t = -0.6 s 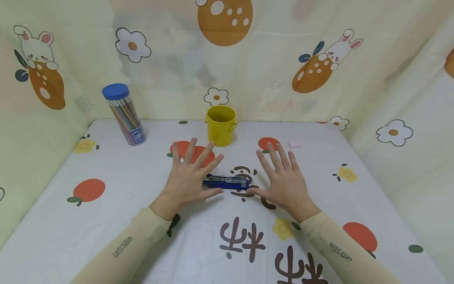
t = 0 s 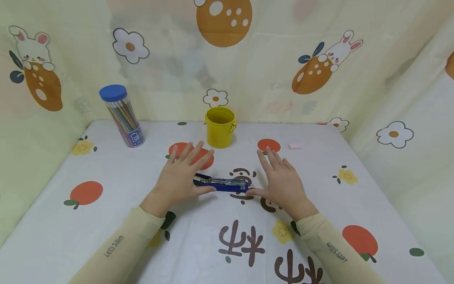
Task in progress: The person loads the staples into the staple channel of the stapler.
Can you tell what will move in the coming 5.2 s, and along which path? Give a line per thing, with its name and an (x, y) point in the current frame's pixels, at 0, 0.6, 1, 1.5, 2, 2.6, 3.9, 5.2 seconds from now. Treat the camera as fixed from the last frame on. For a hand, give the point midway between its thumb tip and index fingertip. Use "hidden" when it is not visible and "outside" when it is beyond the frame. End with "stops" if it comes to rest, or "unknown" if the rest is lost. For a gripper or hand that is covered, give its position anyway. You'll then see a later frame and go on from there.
strip of silver staples: hidden hidden hidden hidden (254, 185) (252, 183) (233, 181) (232, 181)
left hand: (222, 169) (201, 163) (198, 167) (195, 173) stops
right hand: (259, 172) (257, 172) (253, 175) (256, 184) (257, 186) (257, 185) (242, 182) (242, 184)

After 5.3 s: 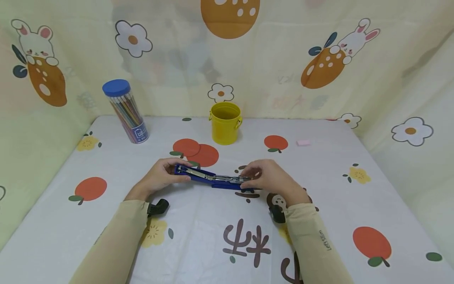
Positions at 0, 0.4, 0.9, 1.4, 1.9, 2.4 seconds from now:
blue stapler: (214, 180) (214, 180) (214, 180) (214, 180) (215, 178) (228, 178)
left hand: (200, 171) (199, 171) (199, 171) (199, 171) (200, 163) (228, 160)

